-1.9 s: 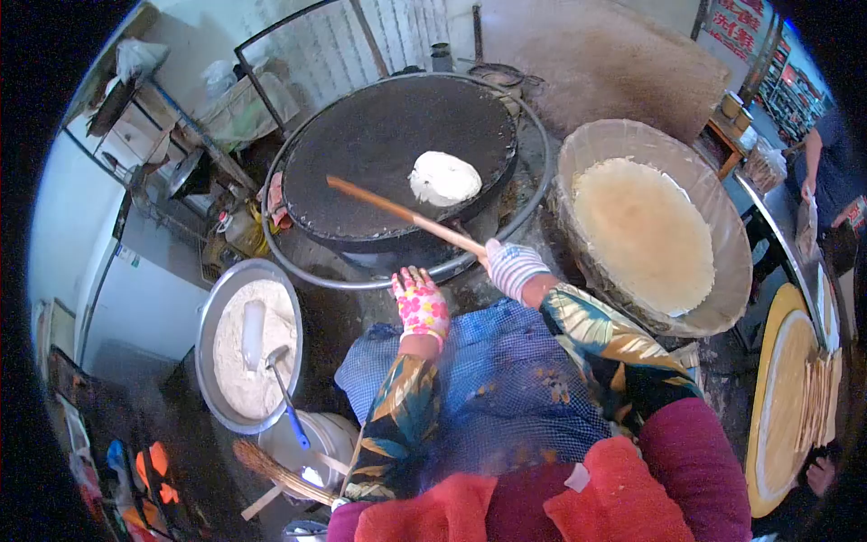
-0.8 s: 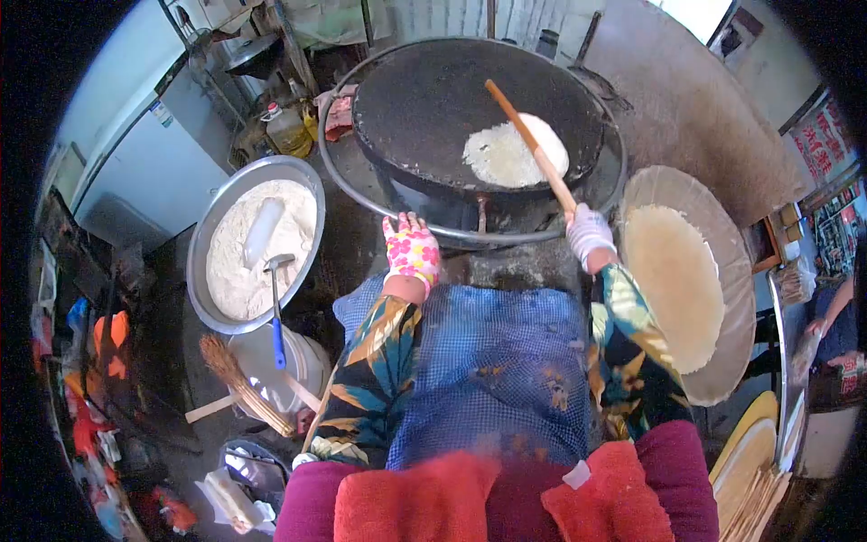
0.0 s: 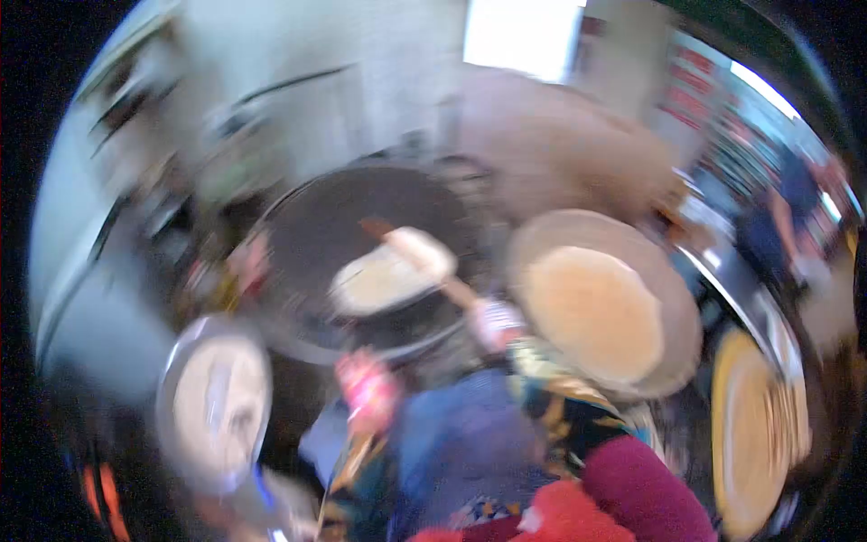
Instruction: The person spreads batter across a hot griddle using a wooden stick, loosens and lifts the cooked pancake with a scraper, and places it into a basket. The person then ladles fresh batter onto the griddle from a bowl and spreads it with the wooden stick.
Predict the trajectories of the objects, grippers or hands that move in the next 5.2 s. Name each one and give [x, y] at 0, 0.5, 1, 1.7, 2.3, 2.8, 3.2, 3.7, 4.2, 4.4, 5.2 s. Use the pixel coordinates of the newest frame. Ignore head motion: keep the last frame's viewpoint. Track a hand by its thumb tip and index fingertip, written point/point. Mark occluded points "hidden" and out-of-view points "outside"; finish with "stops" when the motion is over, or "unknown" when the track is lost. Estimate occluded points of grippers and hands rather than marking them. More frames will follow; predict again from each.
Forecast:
long wooden spreading stick: [423, 264] [429, 267] [389, 279] [407, 280] [406, 275] [428, 249] [414, 268] [433, 257] [436, 259] [416, 268] [444, 257]
round rotating griddle with ring rail: [368, 244] [390, 239] [376, 240] [384, 246] [368, 240] [367, 239] [358, 252] [365, 259] [374, 253] [378, 248] [379, 248]
lump of white dough: [423, 252] [428, 252] [417, 252] [432, 247] [428, 247] [434, 244] [426, 251] [432, 248] [437, 251] [438, 251] [446, 250]
left hand: [391, 377]/[381, 363] [372, 380]/[354, 354] [384, 379]/[368, 352] [372, 376]/[354, 352] [388, 371]/[370, 349] [355, 372]/[335, 352] [385, 364]/[365, 345] [377, 371]/[359, 350] [358, 369]/[340, 354] [352, 367]/[333, 353] [395, 375]/[377, 352]
right hand: [472, 315]/[481, 322] [472, 314]/[475, 316] [450, 322]/[457, 327] [472, 313]/[482, 315] [476, 307]/[486, 306] [474, 293]/[485, 293] [479, 302]/[490, 301] [478, 295]/[488, 297] [485, 299]/[494, 301] [479, 307]/[489, 306] [492, 297]/[498, 301]

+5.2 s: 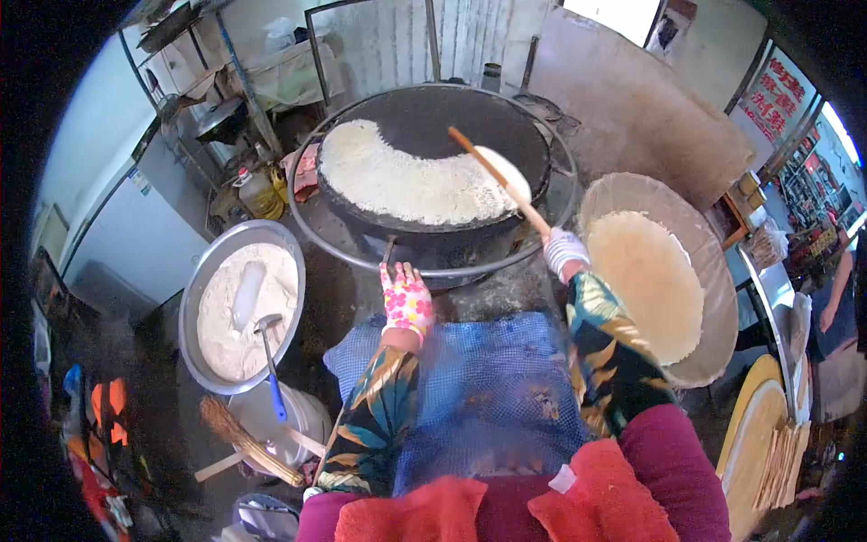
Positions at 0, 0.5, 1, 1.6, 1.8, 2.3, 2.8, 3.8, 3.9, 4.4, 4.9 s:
long wooden spreading stick: [501, 182] [477, 184] [502, 188] [493, 176] [465, 188] [490, 174] [457, 200] [462, 195] [482, 193] [497, 185] [498, 187]
left hand: [425, 297]/[411, 269] [401, 282]/[378, 259] [447, 301]/[430, 279] [395, 290]/[379, 263] [389, 285]/[370, 259] [430, 297]/[410, 263] [400, 291]/[386, 265] [403, 288]/[387, 266] [397, 286]/[381, 266] [392, 282]/[375, 260] [425, 297]/[408, 267]
right hand: [545, 234]/[551, 241] [540, 243]/[550, 245] [543, 252]/[548, 257] [534, 232]/[538, 238] [524, 240]/[529, 247] [530, 230]/[537, 235] [519, 254]/[526, 258] [525, 250]/[535, 254] [535, 254]/[545, 257] [540, 245]/[545, 250] [541, 245]/[550, 249]

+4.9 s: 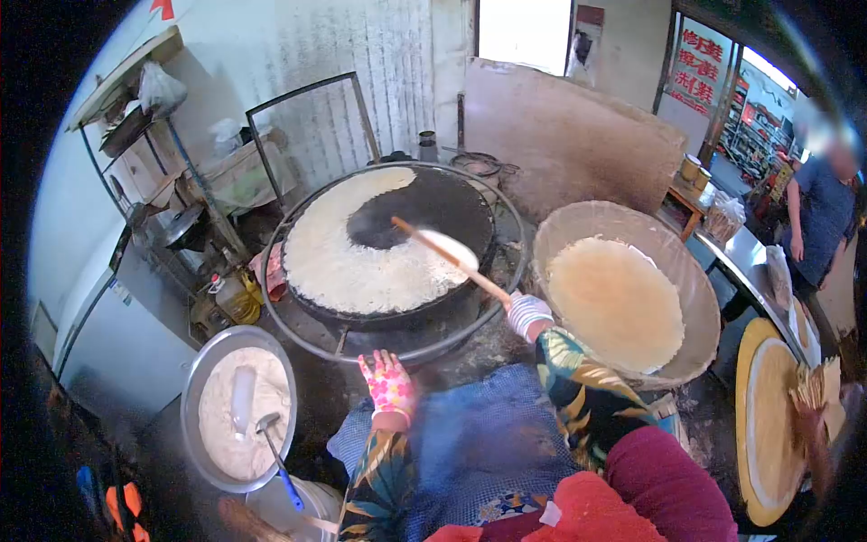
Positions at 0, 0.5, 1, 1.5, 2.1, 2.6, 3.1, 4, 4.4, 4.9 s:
long wooden spreading stick: [454, 260] [425, 273] [462, 257] [435, 271] [437, 265] [456, 259] [435, 257] [431, 263] [422, 284] [454, 251]
left hand: [412, 376]/[390, 352] [385, 377]/[362, 356] [422, 377]/[400, 353] [391, 380]/[365, 357] [370, 374]/[350, 353] [398, 376]/[379, 355] [377, 368]/[357, 355] [432, 376]/[412, 352] [412, 382]/[391, 357] [379, 376]/[358, 358]
right hand: [505, 303]/[515, 304] [492, 315]/[502, 314] [509, 305]/[515, 310] [498, 312]/[501, 313] [494, 310]/[499, 314] [505, 305]/[512, 310] [496, 299]/[505, 301] [497, 308]/[507, 309] [490, 316]/[500, 320] [499, 296]/[507, 296]

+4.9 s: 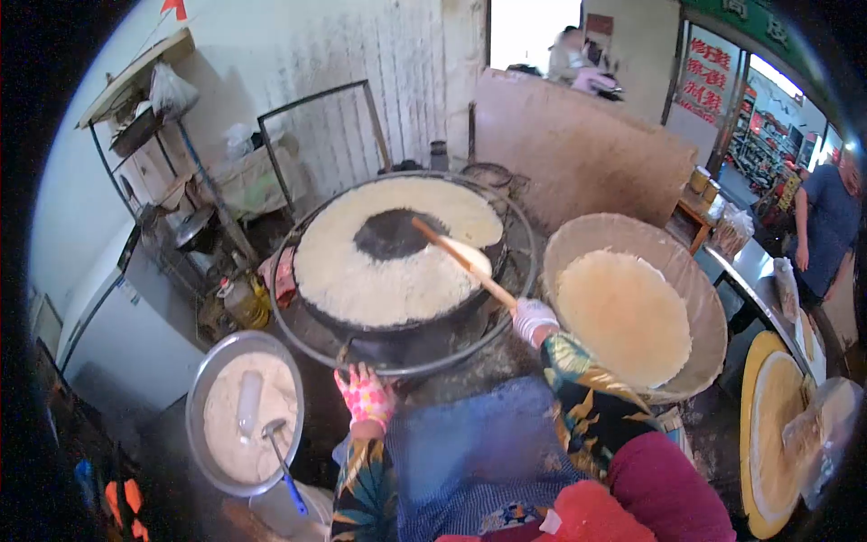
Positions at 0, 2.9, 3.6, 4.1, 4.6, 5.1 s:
long wooden spreading stick: [466, 264] hidden [427, 280] [424, 277] [421, 264] [449, 258]
round rotating griddle with ring rail: [398, 252] hidden [414, 244] [403, 248] [378, 265] [389, 266]
lump of white dough: [466, 257] hidden [406, 254] [396, 247] [400, 248] [412, 239]

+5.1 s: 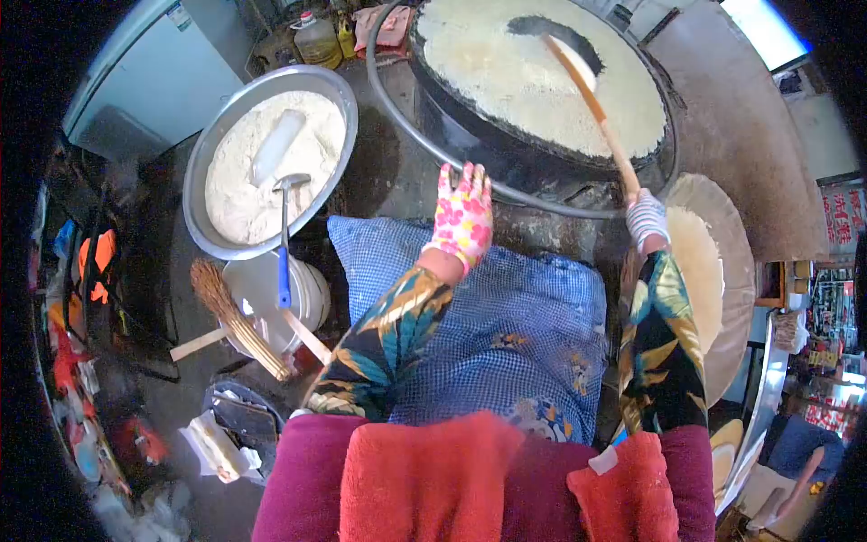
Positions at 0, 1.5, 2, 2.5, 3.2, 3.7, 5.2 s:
long wooden spreading stick: [599, 111] hidden [621, 117] [613, 105] [613, 111] [606, 115] [618, 143]
round rotating griddle with ring rail: [545, 73] hidden [574, 77] [555, 68] [562, 72] [547, 63] [568, 81]
lump of white dough: [573, 65] hidden [608, 73] [598, 62] [604, 68] [585, 64] [610, 93]

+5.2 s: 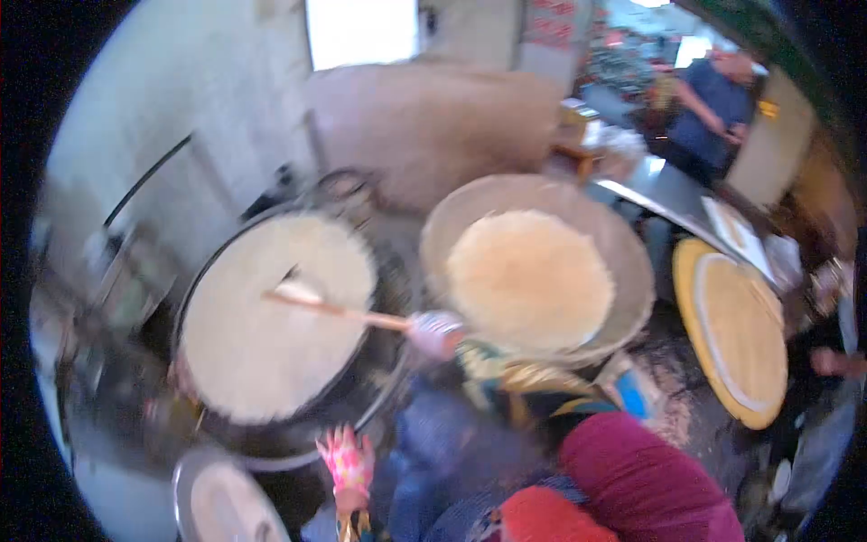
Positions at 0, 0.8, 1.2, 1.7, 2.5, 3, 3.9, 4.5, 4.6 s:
long wooden spreading stick: [339, 312] [346, 300] [268, 356] [322, 341] [308, 345] [287, 351] [291, 373] [302, 347] [314, 327]
metal ladle with blue handle: outside outside hidden hidden outside outside [227, 345] [192, 398] [186, 423]
lump of white dough: [299, 290] [290, 294] [267, 295] [265, 299] [252, 287] [235, 299] [240, 313] [171, 365] [158, 390]
left hand: [362, 439]/[343, 425] [265, 461]/[263, 460] [231, 454]/[233, 454] [241, 457]/[241, 456] outside outside [257, 382]/[238, 362] [196, 408]/[199, 413] [192, 450]/[195, 452]
right hand: [412, 336]/[420, 337] [430, 303]/[442, 300] [353, 383]/[353, 372] [371, 395]/[367, 378] [342, 395]/[345, 379] [318, 401]/[314, 389] [331, 444]/[328, 428] [343, 399]/[337, 381] [367, 380]/[361, 366]

